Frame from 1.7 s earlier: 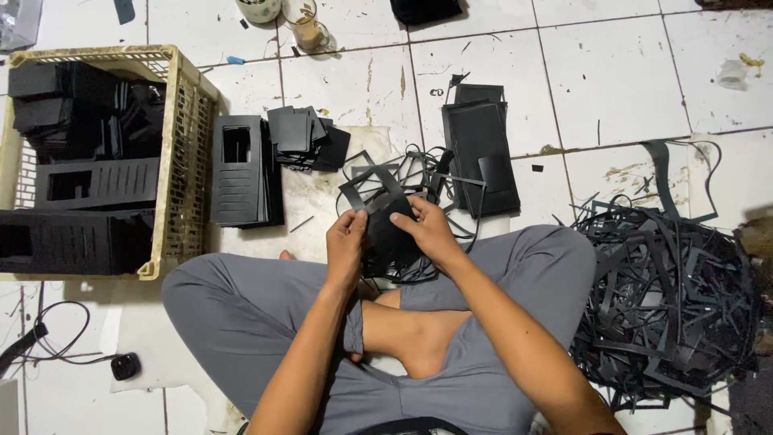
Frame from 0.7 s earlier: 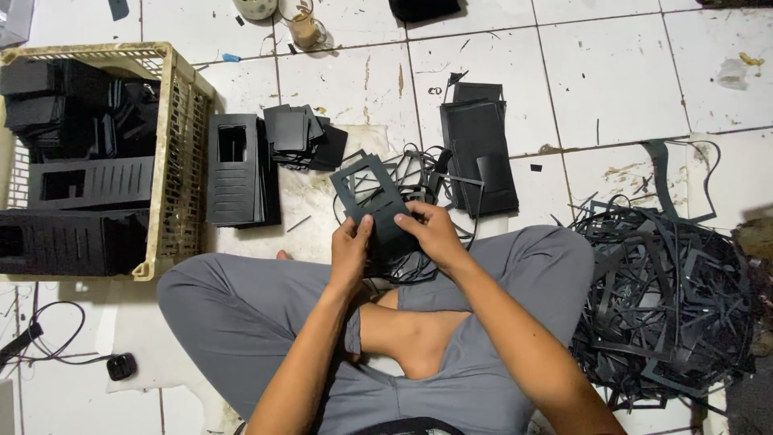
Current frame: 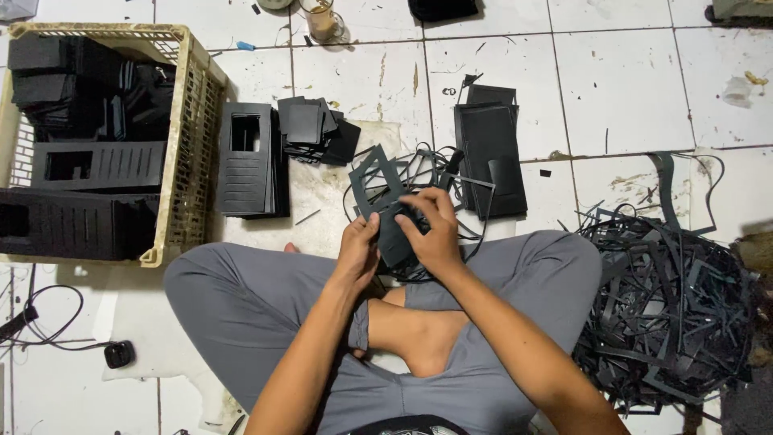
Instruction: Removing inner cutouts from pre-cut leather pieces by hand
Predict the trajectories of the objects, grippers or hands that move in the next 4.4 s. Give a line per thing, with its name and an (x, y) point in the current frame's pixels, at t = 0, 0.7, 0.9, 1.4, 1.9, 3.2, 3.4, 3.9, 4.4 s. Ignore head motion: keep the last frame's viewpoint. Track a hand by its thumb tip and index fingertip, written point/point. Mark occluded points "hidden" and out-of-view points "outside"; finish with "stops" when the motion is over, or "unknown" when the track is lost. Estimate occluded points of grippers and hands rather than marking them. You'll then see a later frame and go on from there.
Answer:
left hand: (376, 209)/(387, 216) (365, 207)/(373, 209) (366, 208)/(374, 211) (362, 210)/(374, 211) (373, 211)/(378, 211) (391, 214)/(387, 208) (392, 214)/(392, 209) (385, 210)/(381, 202) (385, 209)/(376, 203)
right hand: (396, 216)/(400, 198) (388, 215)/(393, 203) (388, 217)/(391, 206) (388, 217)/(389, 206) (399, 215)/(401, 211) (406, 225)/(404, 216) (405, 224)/(402, 216) (398, 215)/(392, 209) (395, 222)/(396, 213)

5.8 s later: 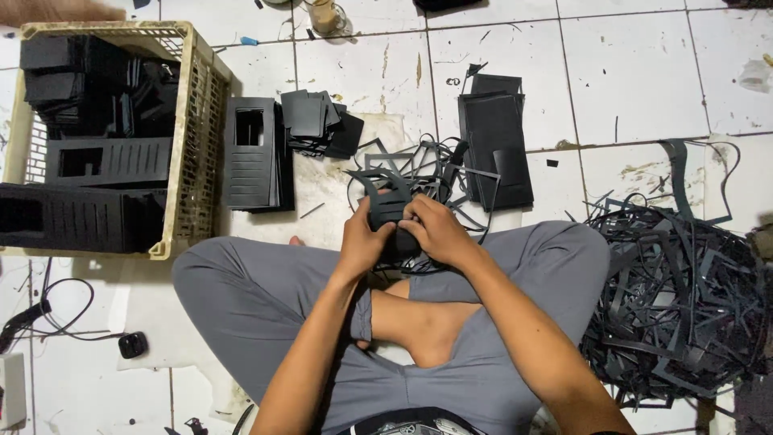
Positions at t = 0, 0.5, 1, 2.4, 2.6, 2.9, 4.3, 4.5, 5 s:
left hand: (396, 225)/(387, 194) (388, 224)/(378, 193) (394, 223)/(394, 216) (371, 208)/(372, 220) (368, 198)/(375, 210) (379, 196)/(385, 209) (392, 207)/(392, 204) (393, 207)/(392, 204) (386, 212)/(387, 217)
right hand: (403, 223)/(409, 221) (398, 237)/(403, 238) (404, 245)/(409, 248) (420, 262)/(423, 258) (438, 219)/(439, 215) (436, 204)/(424, 195) (400, 210)/(407, 201) (402, 208)/(409, 208) (391, 231)/(391, 230)

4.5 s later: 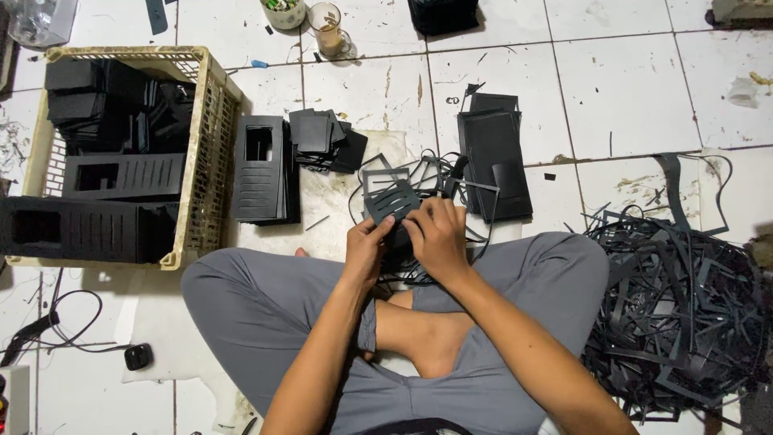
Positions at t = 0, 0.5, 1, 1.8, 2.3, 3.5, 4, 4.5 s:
black slotted leather panel with window: (395, 211) (390, 212) (366, 204) (391, 213) (390, 212) (379, 205) (388, 204) (388, 201)
left hand: (393, 219)/(393, 216) (386, 223)/(387, 229) (362, 206)/(364, 214) (389, 220)/(388, 224) (388, 216)/(394, 222) (378, 208)/(380, 215) (385, 211)/(387, 215) (391, 209)/(395, 222)
right hand: (403, 219)/(409, 219) (392, 241)/(392, 240) (369, 279)/(373, 281) (400, 230)/(398, 219) (403, 224)/(402, 220) (379, 265)/(379, 268) (408, 225)/(404, 228) (402, 227)/(402, 226)

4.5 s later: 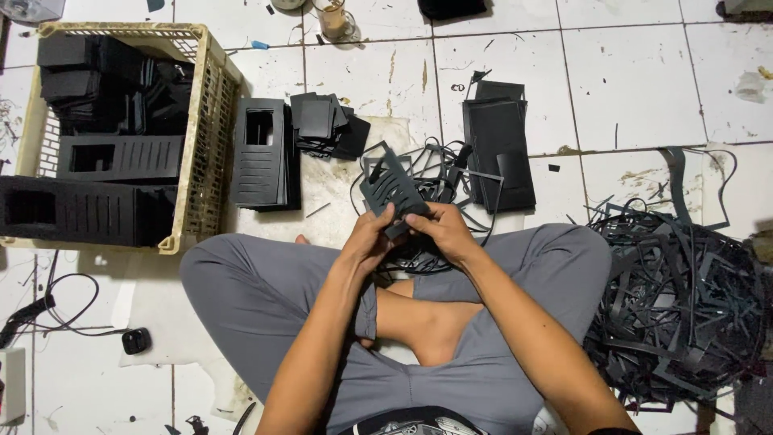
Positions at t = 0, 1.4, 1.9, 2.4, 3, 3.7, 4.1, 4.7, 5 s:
black slotted leather panel with window: (391, 191) (389, 192) (381, 191) (393, 205) (393, 207) (382, 209) (302, 187) (279, 153) (277, 148)
left hand: (395, 200)/(399, 213) (400, 213)/(397, 218) (373, 190)/(379, 200) (381, 202)/(394, 228) (369, 192)/(379, 189) (358, 204)/(356, 187) (271, 178)/(258, 158) (243, 150)/(236, 143) (235, 159)/(241, 150)
right hand: (406, 218)/(406, 217) (407, 227)/(407, 231) (428, 221)/(425, 226) (392, 243)/(396, 198) (412, 225)/(405, 209) (394, 215)/(395, 194) (315, 186)/(316, 168) (290, 161)/(293, 151) (276, 187)/(288, 145)

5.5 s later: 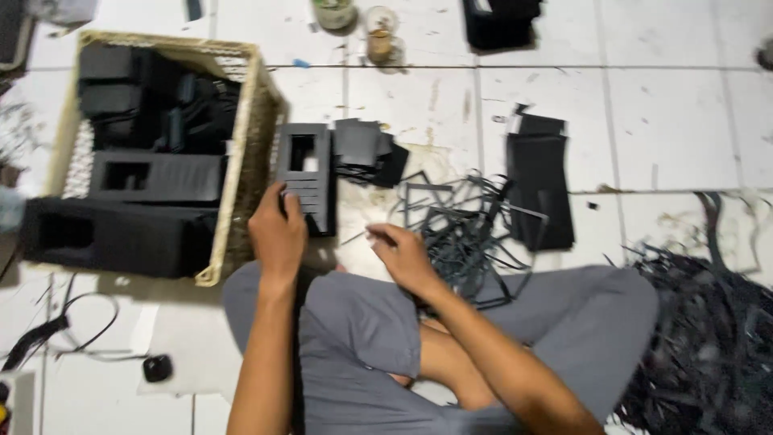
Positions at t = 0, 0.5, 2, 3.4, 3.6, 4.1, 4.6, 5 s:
small black leather rectangle: (552, 208) (552, 208) (510, 210) (341, 139) stops
small tangle of black leather offcut strips: (465, 236) (465, 245) (472, 251) (459, 243) (459, 234) (445, 240) (443, 239) (443, 229)
left hand: (289, 197)/(283, 182) (446, 245)/(443, 225) (460, 228)/(462, 222) (439, 247)/(424, 226) (446, 253)/(437, 232) (432, 244)/(416, 225) (430, 239)/(408, 224) (439, 238)/(430, 231)
right hand: (372, 247)/(365, 228) (526, 259)/(528, 242) (527, 214)/(539, 194) (488, 255)/(506, 236) (456, 269)/(462, 241) (449, 255)/(471, 232) (457, 253)/(481, 238) (452, 234)/(455, 233)

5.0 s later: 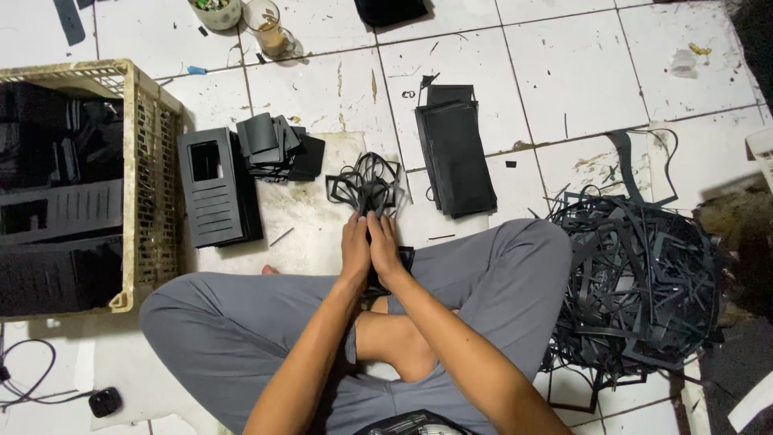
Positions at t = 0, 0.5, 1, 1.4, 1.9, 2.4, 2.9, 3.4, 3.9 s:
small tangle of black leather offcut strips: (367, 205) (561, 213) (766, 327) (735, 300) hidden hidden hidden hidden hidden
left hand: (362, 215)/(357, 210) (543, 247)/(542, 218) (710, 294)/(701, 252) (725, 327)/(738, 294) (420, 278)/(419, 255) (356, 271)/(359, 258) (354, 278)/(344, 274) (361, 278)/(359, 270) (356, 260)/(360, 254)
right hand: (369, 209)/(380, 208) (548, 246)/(550, 225) outside (727, 313)/outside (664, 310)/(678, 292) (394, 275)/(405, 260) (387, 275)/(392, 275) (384, 270)/(381, 270) (398, 252)/(387, 244)

